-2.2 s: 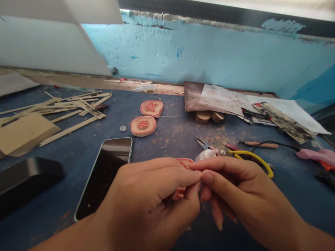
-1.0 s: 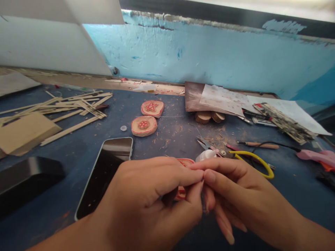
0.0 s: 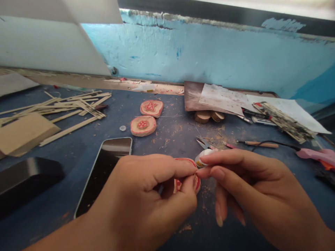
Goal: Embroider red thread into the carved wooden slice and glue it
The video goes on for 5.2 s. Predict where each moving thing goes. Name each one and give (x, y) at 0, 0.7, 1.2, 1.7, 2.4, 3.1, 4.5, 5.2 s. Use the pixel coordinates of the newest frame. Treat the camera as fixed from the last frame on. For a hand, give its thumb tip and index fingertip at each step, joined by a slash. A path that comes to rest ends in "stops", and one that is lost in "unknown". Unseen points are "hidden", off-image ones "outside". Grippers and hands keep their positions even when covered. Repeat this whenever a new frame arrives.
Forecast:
short thin metal wire: (198, 169) (175, 143) hidden hidden (163, 167) (171, 170) (166, 157) (175, 175)
left hand: (194, 178)/(199, 194) (184, 150)/(182, 147) (170, 138)/(168, 143) (174, 139)/(177, 135) (174, 150)/(185, 142) (180, 151)/(186, 143) (159, 159)/(156, 164) (177, 165)/(176, 167)
right hand: (204, 166)/(193, 162) (215, 162)/(200, 158) (207, 161)/(202, 162) (212, 164)/(198, 163) (208, 181)/(193, 179) (195, 205)/(170, 192) (195, 211)/(185, 215) (191, 206)/(168, 188)

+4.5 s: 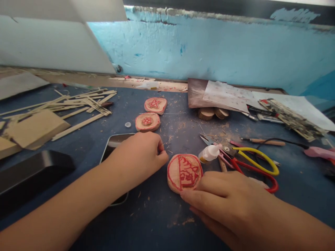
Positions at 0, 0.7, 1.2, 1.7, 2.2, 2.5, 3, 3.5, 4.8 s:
short thin metal wire: (170, 153) (179, 170) (178, 169) stops
left hand: (163, 154)/(160, 159) (181, 160)/(180, 162) (175, 162)/(175, 162) (174, 165)/(174, 168) (173, 161)/(173, 161) (176, 160)/(174, 164) (171, 147)/(177, 143) (179, 156)/(181, 153) (178, 158)/(181, 161)
right hand: (198, 205)/(189, 208) (195, 199)/(172, 182) (190, 198)/(179, 190) (189, 196)/(181, 192) (194, 198)/(176, 183) (196, 197)/(176, 183) (199, 196)/(173, 177) (197, 197)/(176, 182) (195, 196)/(176, 185)

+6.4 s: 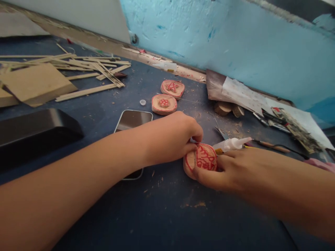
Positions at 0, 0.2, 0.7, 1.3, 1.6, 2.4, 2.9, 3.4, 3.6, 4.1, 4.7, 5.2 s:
short thin metal wire: (195, 158) (195, 157) (195, 155) (196, 156) (196, 155) (196, 155) (195, 151) (194, 155) (194, 156) (197, 157) (202, 128) (207, 106)
left hand: (195, 146)/(198, 148) (195, 145)/(198, 147) (191, 142)/(194, 151) (186, 138)/(184, 151) (189, 139)/(186, 150) (197, 145)/(195, 143) (195, 144)/(196, 144) (194, 144)/(195, 143) (195, 145)/(194, 145) (196, 144)/(197, 144) (182, 101)/(185, 101) (182, 103)/(183, 101)

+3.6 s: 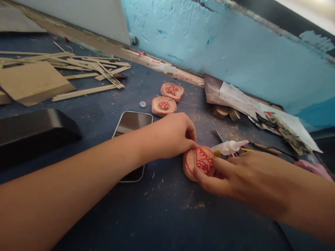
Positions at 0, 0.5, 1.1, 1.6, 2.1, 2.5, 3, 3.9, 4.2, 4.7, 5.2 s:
short thin metal wire: (195, 158) (198, 158) (203, 131) (207, 110) stops
long thin metal wire: hidden hidden hidden hidden (254, 113) hidden hidden (234, 155) (237, 153) (235, 159) (239, 168)
left hand: (195, 147)/(194, 147) (195, 146)/(197, 146) (183, 104)/(185, 104) (182, 106)/(183, 104) (211, 122)/(216, 128) (203, 116)/(203, 122) (223, 141)/(215, 144) (221, 159)/(231, 164) (219, 158)/(232, 167) (220, 164)/(238, 177) (218, 173)/(227, 186)
right hand: (237, 174)/(199, 169) (221, 180)/(214, 191) (209, 205)/(217, 216) (281, 135)/(273, 129) (261, 122)/(255, 120) (254, 124)/(248, 120) (310, 137)/(325, 135) (252, 160)/(236, 154) (256, 162)/(238, 157) (249, 169)/(235, 161) (272, 180)/(241, 176)

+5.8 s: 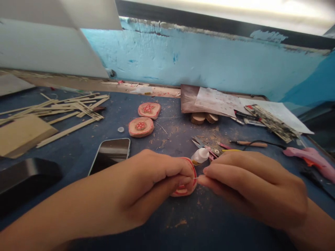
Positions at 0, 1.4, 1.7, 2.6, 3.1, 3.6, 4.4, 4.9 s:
long thin metal wire: (195, 178) (204, 206) (208, 201) (210, 181) (207, 190) (199, 182) (197, 169) (199, 163)
left hand: (186, 178)/(183, 205) (178, 202)/(194, 225) (189, 197)/(197, 221) (195, 182)/(195, 203) (193, 192)/(198, 214) (191, 183)/(197, 198) (190, 172)/(185, 196) (193, 169)/(196, 192)
right hand: (208, 175)/(205, 176) (226, 213)/(213, 213) (222, 202)/(219, 206) (230, 171)/(235, 159) (210, 192)/(221, 199) (207, 184)/(208, 182) (205, 172)/(199, 167) (210, 165)/(210, 179)

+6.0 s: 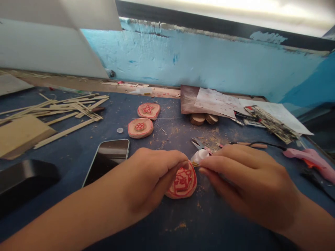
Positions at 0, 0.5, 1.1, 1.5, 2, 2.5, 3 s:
long thin metal wire: (194, 163) (196, 164) (190, 150) (192, 153) (191, 151) (172, 171) (173, 173)
left hand: (183, 167)/(186, 182) (182, 170)/(184, 185) (169, 151)/(159, 173) (170, 153)/(161, 175) (165, 148)/(174, 154) (171, 151)/(163, 160) (172, 153)/(168, 160)
right hand: (208, 167)/(200, 167) (214, 167)/(202, 168) (214, 161)/(210, 157) (215, 159)/(215, 163) (221, 159)/(222, 164) (189, 198)/(181, 199) (188, 194)/(179, 195)

